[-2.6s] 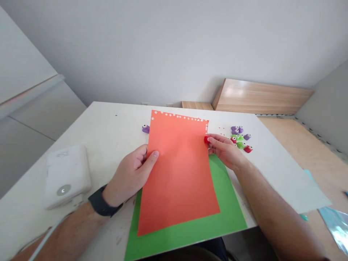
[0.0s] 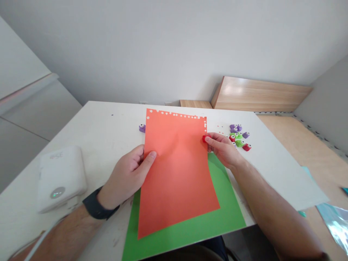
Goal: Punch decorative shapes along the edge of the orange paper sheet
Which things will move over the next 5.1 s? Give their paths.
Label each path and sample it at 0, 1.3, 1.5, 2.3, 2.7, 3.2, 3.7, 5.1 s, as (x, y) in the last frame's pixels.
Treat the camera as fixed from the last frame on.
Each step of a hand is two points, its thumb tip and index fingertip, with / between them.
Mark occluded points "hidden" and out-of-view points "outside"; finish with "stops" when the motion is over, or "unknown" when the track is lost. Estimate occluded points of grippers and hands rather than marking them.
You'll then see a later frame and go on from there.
right hand: (206, 138)/(204, 139) (206, 138)/(204, 137) (206, 138)/(204, 137) (206, 138)/(204, 137) (205, 138)/(203, 138) (203, 138)/(203, 138) (204, 138)/(202, 137) (212, 134)/(209, 135)

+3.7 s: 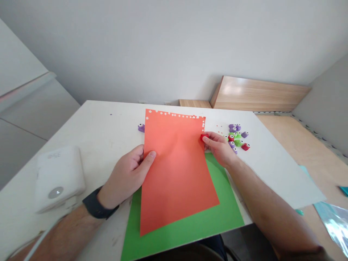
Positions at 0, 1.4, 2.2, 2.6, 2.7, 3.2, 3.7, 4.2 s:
left hand: (158, 152)/(157, 157) (156, 151)/(158, 150) (157, 152)/(159, 151) (156, 152)/(158, 149) (156, 152)/(158, 150) (156, 152)/(158, 151) (157, 152)/(159, 150) (156, 152)/(157, 154)
right hand: (203, 138)/(201, 137) (211, 134)/(208, 135) stops

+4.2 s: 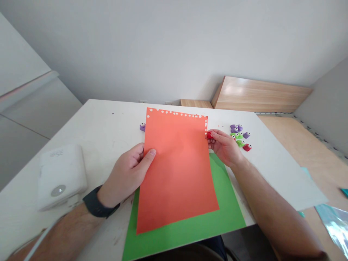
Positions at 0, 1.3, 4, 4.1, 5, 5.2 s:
orange paper sheet: (177, 166) (177, 166) hidden hidden (179, 191) (179, 190)
red frog-shaped craft punch: (210, 135) (210, 135) (244, 152) stops
right hand: (211, 133)/(210, 134) (211, 133)/(210, 135) (246, 151)/(247, 151) (248, 147)/(249, 148) (142, 129)/(144, 125) (142, 124)/(144, 119)

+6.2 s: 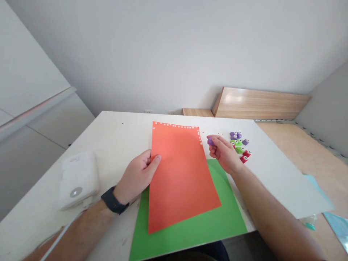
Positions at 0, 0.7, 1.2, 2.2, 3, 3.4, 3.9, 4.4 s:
left hand: (163, 158)/(159, 164) (164, 157)/(158, 164) (163, 157)/(159, 164) (165, 157)/(158, 165) (164, 156)/(161, 161) (163, 157)/(161, 160) stops
right hand: (212, 138)/(209, 139) (210, 140)/(209, 140) (211, 138)/(210, 141) (210, 139)/(210, 140) (210, 140)/(209, 141) (210, 139)/(208, 143) (209, 141)/(206, 144) (206, 144)/(204, 144)

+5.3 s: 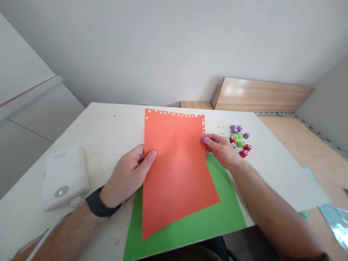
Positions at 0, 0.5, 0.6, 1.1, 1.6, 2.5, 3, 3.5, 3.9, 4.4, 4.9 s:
purple frog-shaped craft punch: (204, 140) (205, 139) (206, 139) (205, 138) (208, 136) (214, 133) (211, 134) (211, 137) (210, 139) stops
left hand: (158, 153)/(159, 153) (159, 153)/(159, 154) (159, 153)/(159, 155) (158, 153)/(159, 150) (158, 153)/(159, 149) (157, 152)/(158, 154) (157, 152)/(158, 153) (158, 152)/(157, 156) (158, 152)/(154, 160) (158, 154)/(155, 160) (158, 152)/(157, 156)
right hand: (204, 139)/(202, 140) (204, 138)/(203, 140) (204, 138)/(204, 140) (205, 137)/(203, 139) (210, 135)/(207, 136) (217, 130)/(213, 131) (214, 132)/(210, 133) (210, 139)/(210, 132) (210, 141)/(207, 134) (209, 139)/(207, 134) (222, 131)/(222, 126)

